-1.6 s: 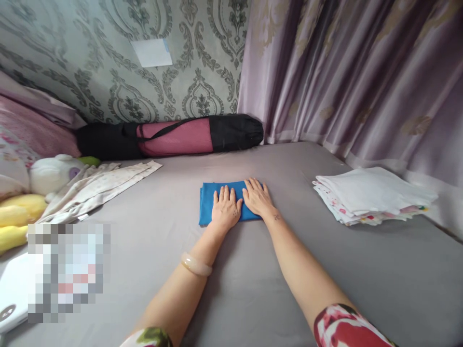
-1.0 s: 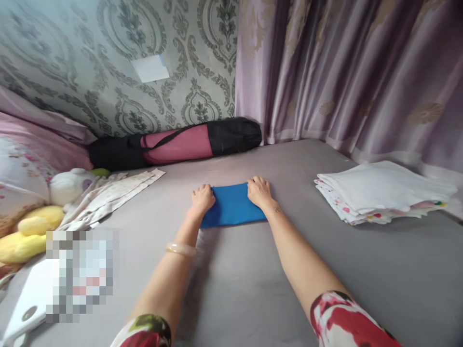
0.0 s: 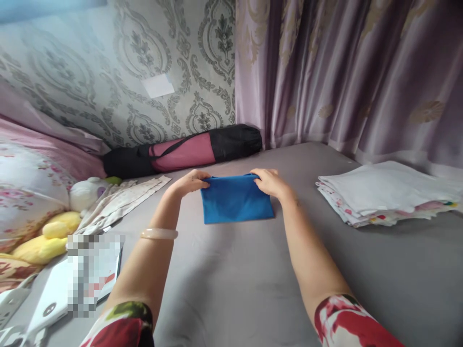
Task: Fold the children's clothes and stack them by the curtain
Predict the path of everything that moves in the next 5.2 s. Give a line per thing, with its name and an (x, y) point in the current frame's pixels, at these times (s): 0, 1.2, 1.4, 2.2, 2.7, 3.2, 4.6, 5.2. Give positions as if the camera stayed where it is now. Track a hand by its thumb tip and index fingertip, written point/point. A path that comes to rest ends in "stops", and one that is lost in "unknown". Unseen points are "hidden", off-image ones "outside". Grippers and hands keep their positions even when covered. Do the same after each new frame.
left hand: (210, 185)/(214, 184) (218, 193)/(224, 189) (228, 189)/(227, 182) (231, 192)/(222, 185) (224, 190)/(216, 185) (230, 194)/(222, 186) (205, 186)/(207, 182) (199, 187)/(201, 182)
right hand: (256, 178)/(248, 174) (247, 181)/(243, 179) (236, 189)/(233, 180) (243, 189)/(248, 181) (252, 187)/(256, 179) unknown

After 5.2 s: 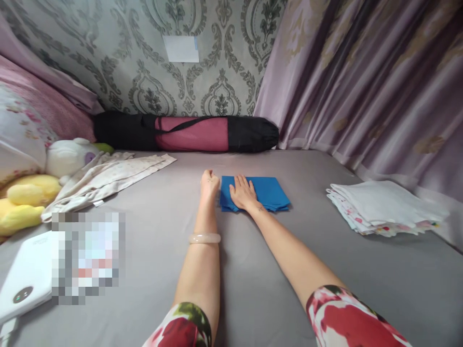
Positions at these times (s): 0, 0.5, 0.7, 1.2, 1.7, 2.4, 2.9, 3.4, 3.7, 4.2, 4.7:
blue folded garment: (253, 194) (253, 194) (253, 194) (253, 194) (246, 195) (252, 195) (253, 195) (267, 198) (308, 185) (391, 188) (402, 193)
left hand: (212, 174)/(213, 170) (211, 174)/(210, 170) (211, 174)/(211, 171) (219, 175)/(219, 172) (224, 184)/(221, 188) (231, 191)/(223, 191) (234, 183)/(226, 185) (250, 182)/(242, 183) (293, 168)/(284, 169) (376, 180)/(369, 184) (379, 192)/(378, 197)
right hand: (231, 186)/(235, 177) (216, 190)/(219, 179) (216, 190)/(218, 181) (237, 185)/(241, 176) (256, 180)/(259, 172) (277, 184)/(274, 185) (273, 186)/(276, 188) unknown

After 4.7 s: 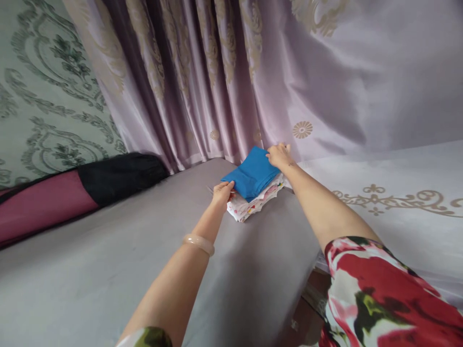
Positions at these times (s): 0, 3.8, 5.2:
blue folded garment: (252, 173) (154, 218) (154, 218)
right hand: (268, 155)/(268, 157) (180, 251)/(180, 249) (95, 229)/(107, 227)

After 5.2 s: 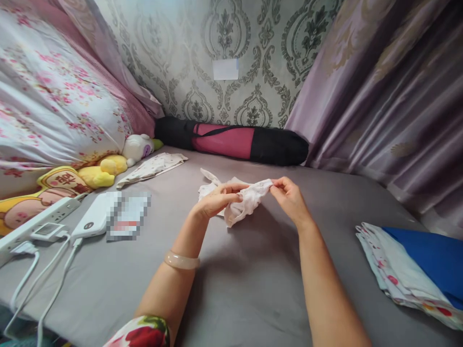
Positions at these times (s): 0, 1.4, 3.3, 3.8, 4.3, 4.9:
white patterned long-sleeved baby shirt: (237, 200) (275, 213) (259, 159) (256, 163) (256, 170) (241, 248)
left hand: (245, 199)/(253, 190) (252, 192)/(247, 201) (224, 122)/(223, 128) (225, 118)/(224, 121) (211, 118)/(216, 122) (222, 177)/(219, 180)
right hand: (268, 186)/(270, 188) (292, 196)/(291, 197) (315, 131)/(311, 138) (318, 125)/(314, 129) (318, 134)/(312, 143) (284, 190)/(288, 194)

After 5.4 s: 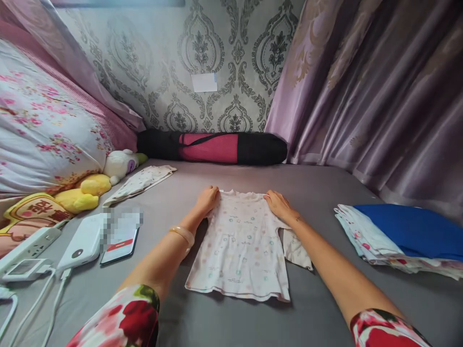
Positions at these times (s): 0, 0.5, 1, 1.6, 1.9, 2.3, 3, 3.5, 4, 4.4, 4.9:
white patterned long-sleeved baby shirt: (242, 243) (240, 225) (239, 226) (240, 225) (242, 221) (235, 218) (236, 217) (237, 218) stops
left hand: (218, 193)/(219, 195) (219, 181)/(219, 183) (231, 182)/(231, 183) (230, 180)/(228, 180) (245, 187)/(246, 185) (267, 200)/(272, 197) (272, 202)/(272, 197) (272, 202)/(272, 196) (275, 203)/(272, 195) (277, 205)/(271, 195) (272, 207)/(270, 194)
right hand: (266, 196)/(266, 198) (263, 186)/(263, 187) (249, 184)/(249, 183) (251, 183)/(251, 179) (283, 188)/(280, 190) (289, 217)/(289, 208) (310, 205)/(303, 204) (293, 212)/(295, 211) (327, 209)/(325, 201) (324, 209)/(320, 202) (270, 199)/(270, 193)

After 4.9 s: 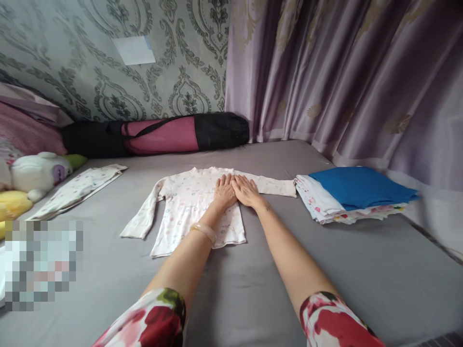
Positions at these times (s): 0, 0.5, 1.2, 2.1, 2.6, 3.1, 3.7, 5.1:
left hand: (237, 189)/(235, 177) (239, 186)/(234, 177) (212, 194)/(210, 184) (138, 206)/(137, 204) (138, 223)/(134, 220) (112, 192)/(118, 186) (109, 191)/(113, 191) (131, 193)/(132, 188)
right hand: (232, 182)/(234, 176) (252, 182)/(257, 176) (230, 185)/(231, 175) (216, 179)/(224, 171) (216, 179)/(224, 170) (172, 184)/(171, 180) (162, 187)/(169, 179) (171, 189)/(177, 179)

